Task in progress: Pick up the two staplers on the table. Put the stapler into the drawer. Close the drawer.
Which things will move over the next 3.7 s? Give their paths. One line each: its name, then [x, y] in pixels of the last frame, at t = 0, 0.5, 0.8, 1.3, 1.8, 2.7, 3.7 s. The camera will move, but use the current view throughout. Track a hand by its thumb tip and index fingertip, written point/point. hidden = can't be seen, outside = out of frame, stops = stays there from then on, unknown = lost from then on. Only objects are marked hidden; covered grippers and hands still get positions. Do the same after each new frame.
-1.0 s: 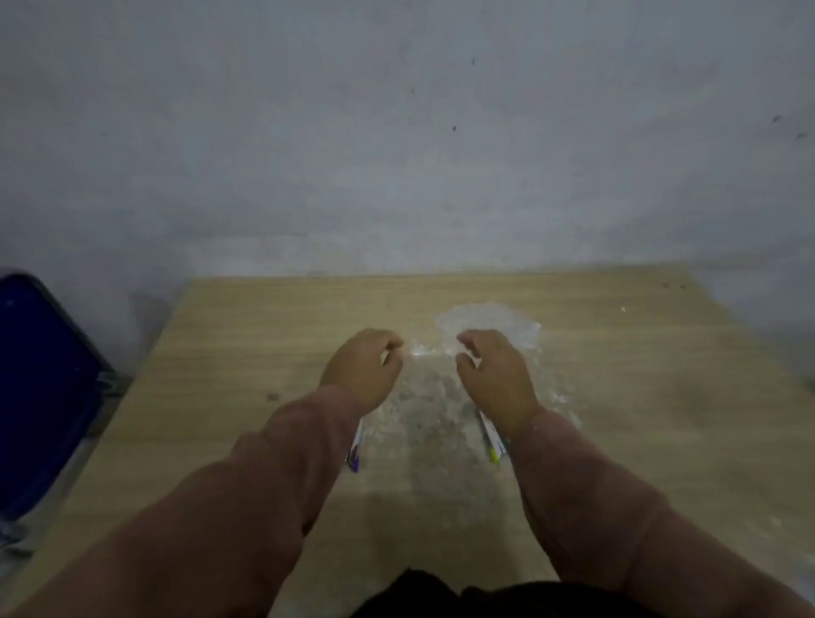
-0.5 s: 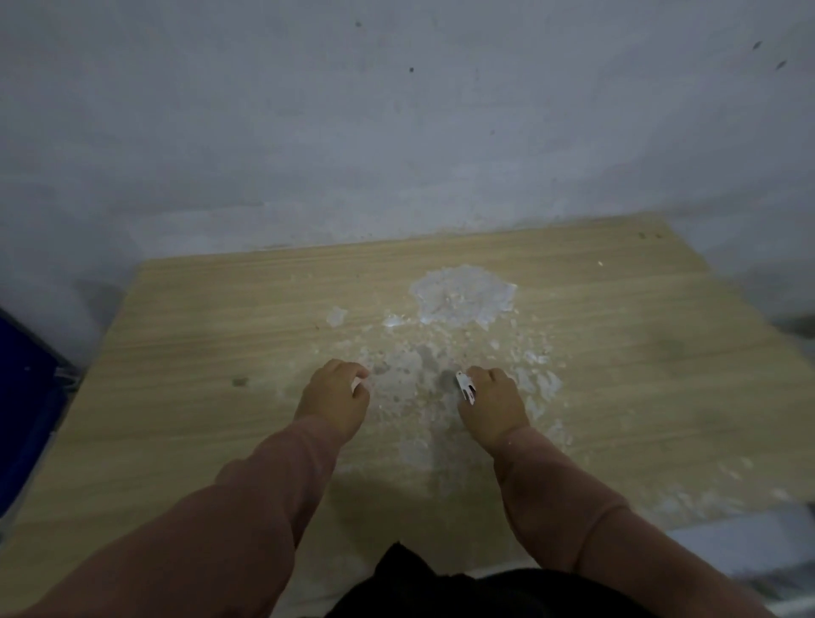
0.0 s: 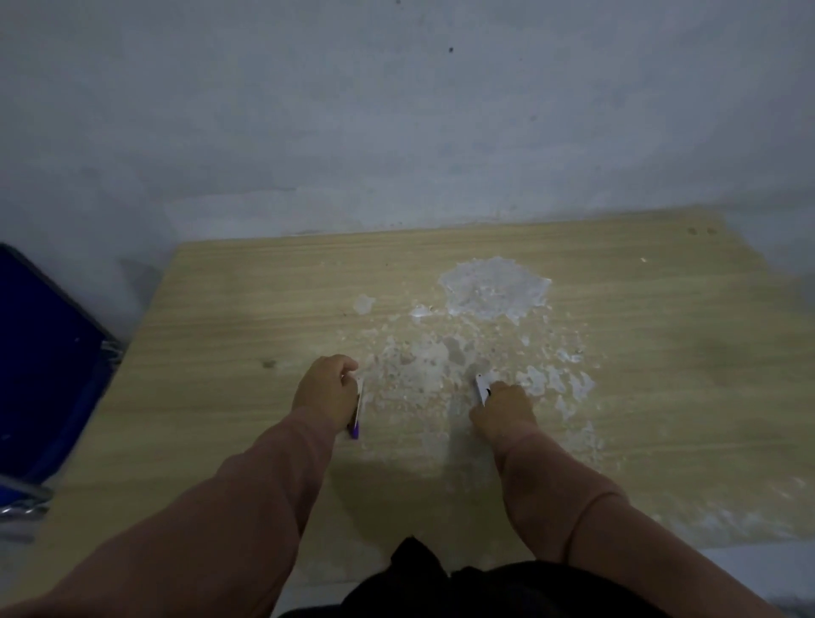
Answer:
purple and silver stapler: [357, 410] [354, 400] [380, 410] [524, 412] [710, 495] [784, 597] [777, 579]
green and silver stapler: [484, 392] [454, 416] [452, 414] [565, 430] [792, 544] [805, 572] outside
white drawer: [758, 576] [758, 576] [758, 576] [758, 576] [758, 576] [758, 576] [773, 555]
left hand: [345, 373]/[354, 366] [369, 408]/[340, 394] [392, 402]/[378, 407] [540, 402]/[528, 405] [721, 513]/[713, 489] [782, 613]/[786, 599] [789, 586]/[786, 516]
right hand: [476, 407]/[490, 388] [444, 410]/[445, 416] [440, 410]/[444, 415] [537, 422]/[544, 427] [744, 522]/[742, 522] [796, 579]/[782, 559] outside/[794, 602]

